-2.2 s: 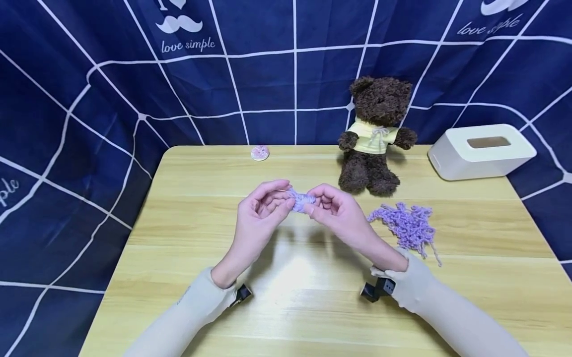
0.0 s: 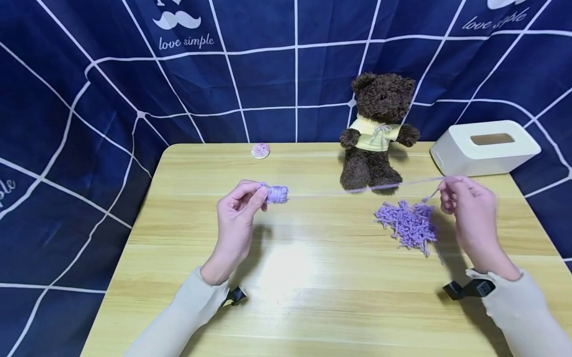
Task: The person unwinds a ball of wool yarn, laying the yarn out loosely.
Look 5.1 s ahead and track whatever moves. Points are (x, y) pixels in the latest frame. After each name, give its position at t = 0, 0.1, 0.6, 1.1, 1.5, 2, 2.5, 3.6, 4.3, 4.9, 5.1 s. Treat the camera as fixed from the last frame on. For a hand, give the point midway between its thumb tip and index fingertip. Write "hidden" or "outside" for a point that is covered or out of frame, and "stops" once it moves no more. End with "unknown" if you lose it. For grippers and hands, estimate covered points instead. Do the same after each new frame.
loose purple yarn: (408, 224) (409, 224) (404, 224) (404, 224) (410, 224) (387, 221) (408, 224) (417, 223) (411, 224) (401, 224) (406, 223)
right hand: (451, 185) (434, 193) (385, 192) (312, 203) (318, 215) (384, 196) (457, 183) (361, 195) (332, 210) (420, 190) (446, 189)

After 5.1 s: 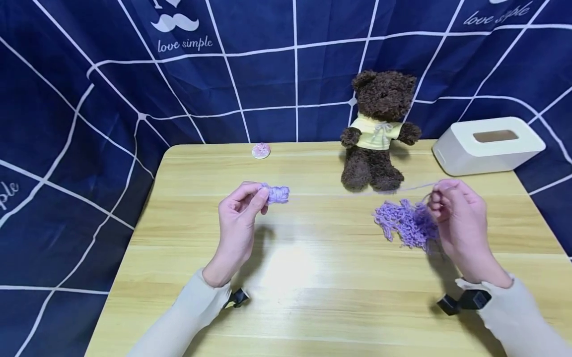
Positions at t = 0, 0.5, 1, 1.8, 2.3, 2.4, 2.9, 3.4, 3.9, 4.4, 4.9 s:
loose purple yarn: (407, 222) (410, 223) (408, 223) (408, 223) (418, 220) (421, 219) (397, 220) (409, 222) (410, 222) (418, 221) (418, 221)
right hand: (448, 187) (496, 186) (427, 194) (316, 198) (348, 191) (363, 188) (426, 176) (480, 182) (534, 176) (467, 182) (376, 189)

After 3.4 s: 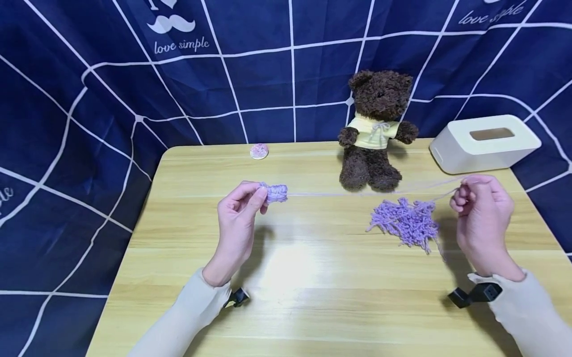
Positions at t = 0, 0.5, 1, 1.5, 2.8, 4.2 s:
small purple yarn bundle: (274, 192) (270, 193) (270, 192) (284, 194) (300, 199) (299, 203)
left hand: (274, 190) (271, 190) (268, 190) (279, 196) (295, 207) (302, 205)
right hand: (477, 181) (530, 174) (464, 181) (374, 189) (327, 204) (320, 211)

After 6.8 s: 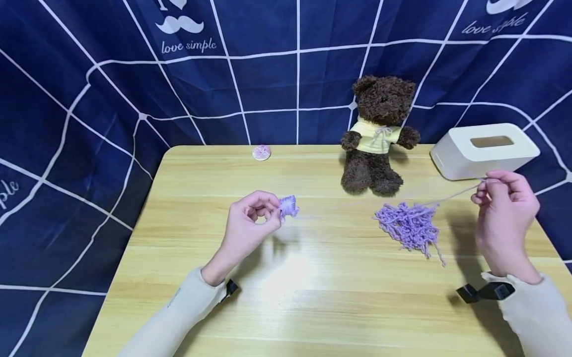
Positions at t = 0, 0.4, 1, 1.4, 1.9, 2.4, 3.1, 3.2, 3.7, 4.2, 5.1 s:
small purple yarn bundle: (287, 207) (291, 210) (302, 212) (301, 214) (296, 214) (294, 215) (291, 213) (292, 214) (295, 213) (296, 213) (303, 214)
left hand: (287, 213) (290, 215) (301, 217) (300, 220) (295, 219) (293, 220) (291, 219) (292, 219) (293, 218) (295, 218) (302, 220)
right hand: (501, 176) (455, 189) (333, 215) (350, 214) (433, 192) (513, 192) (548, 188) (520, 186) (443, 192) (455, 188) (415, 190)

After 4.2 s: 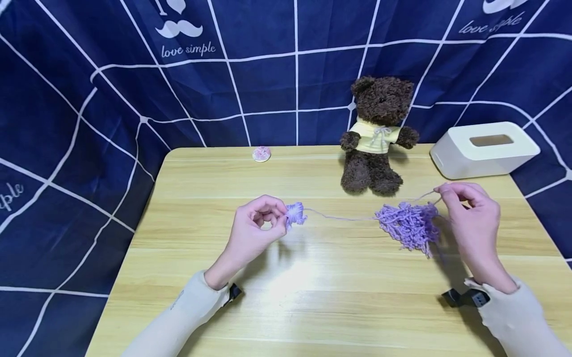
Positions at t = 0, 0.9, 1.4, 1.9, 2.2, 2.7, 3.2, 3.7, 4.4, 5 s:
small purple yarn bundle: (295, 214) (301, 215) (305, 218) (304, 219) (304, 218) (305, 223) (301, 223) stops
loose purple yarn: (410, 225) (408, 225) (408, 225) (414, 225) (422, 225) (392, 227) (407, 229) stops
left hand: (294, 219) (300, 221) (304, 222) (303, 223) (302, 225) stops
right hand: (454, 187) (413, 189) (334, 203) (338, 210) (359, 202) (397, 201) (441, 195) (504, 189) outside (491, 193)

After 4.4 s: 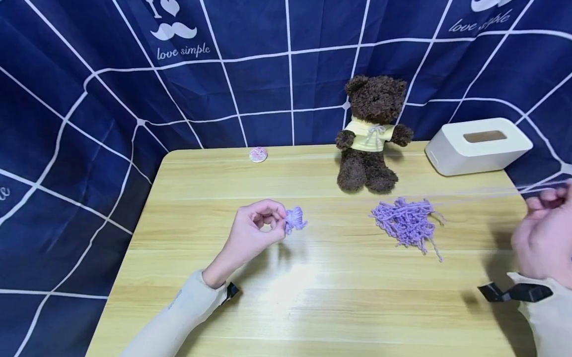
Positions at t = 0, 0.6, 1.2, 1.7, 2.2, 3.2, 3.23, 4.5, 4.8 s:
loose purple yarn: (406, 221) (406, 221) (400, 223) (400, 223) (414, 222) (406, 218) (406, 218) (395, 222) (393, 223)
right hand: outside (485, 187) (398, 196) (331, 212) (342, 214) (452, 185) (456, 184) (411, 198) (410, 200)

